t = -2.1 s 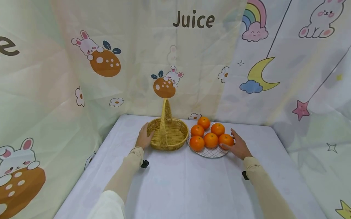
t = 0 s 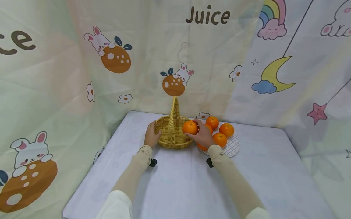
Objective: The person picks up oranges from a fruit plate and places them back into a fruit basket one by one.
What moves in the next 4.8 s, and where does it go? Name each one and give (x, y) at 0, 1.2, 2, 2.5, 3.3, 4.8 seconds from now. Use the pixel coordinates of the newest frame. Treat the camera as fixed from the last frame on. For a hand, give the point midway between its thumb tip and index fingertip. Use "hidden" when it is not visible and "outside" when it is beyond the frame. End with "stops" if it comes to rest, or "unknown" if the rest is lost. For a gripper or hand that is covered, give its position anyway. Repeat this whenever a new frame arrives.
orange: (190, 128) (181, 134) (181, 135) stops
right hand: (191, 128) (179, 135) (179, 136) (186, 132) (214, 131) (220, 137)

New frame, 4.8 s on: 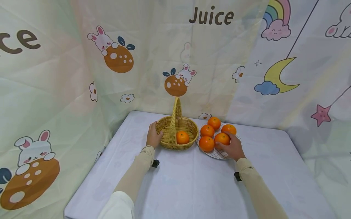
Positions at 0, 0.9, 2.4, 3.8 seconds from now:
orange: (222, 140) (205, 126) (184, 123) (183, 126)
right hand: (222, 137) (205, 124) (185, 122) (184, 124)

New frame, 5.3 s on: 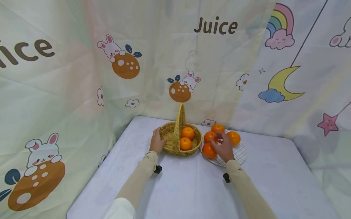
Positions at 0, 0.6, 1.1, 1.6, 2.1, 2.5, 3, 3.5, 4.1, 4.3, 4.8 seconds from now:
orange: (210, 151) (210, 151) (210, 150) (210, 150) (210, 148) (208, 143) (193, 133) (183, 129) (172, 131) (170, 132) (168, 138)
right hand: (215, 136) (214, 146) (213, 148) (212, 149) (212, 147) (211, 141) (194, 131) (182, 128) (173, 130) (171, 131) (169, 137)

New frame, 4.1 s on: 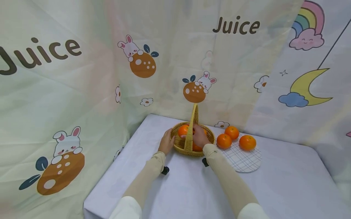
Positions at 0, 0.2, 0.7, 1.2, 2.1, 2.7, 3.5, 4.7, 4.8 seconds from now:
orange: (185, 131) (183, 132) (181, 138) (181, 140) stops
right hand: (186, 130) (184, 131) (182, 137) (182, 140) (192, 133) (211, 134) (221, 136) (224, 139) (224, 139)

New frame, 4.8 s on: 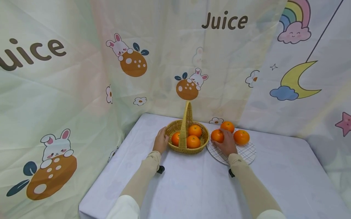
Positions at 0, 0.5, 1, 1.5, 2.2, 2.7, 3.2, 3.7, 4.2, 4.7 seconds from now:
orange: (218, 136) (218, 135) (212, 126) (198, 124) (184, 124) (182, 124) stops
right hand: (218, 136) (219, 134) (213, 126) (198, 124) (186, 125) (183, 125) (183, 121) (183, 121) (181, 122) (181, 126)

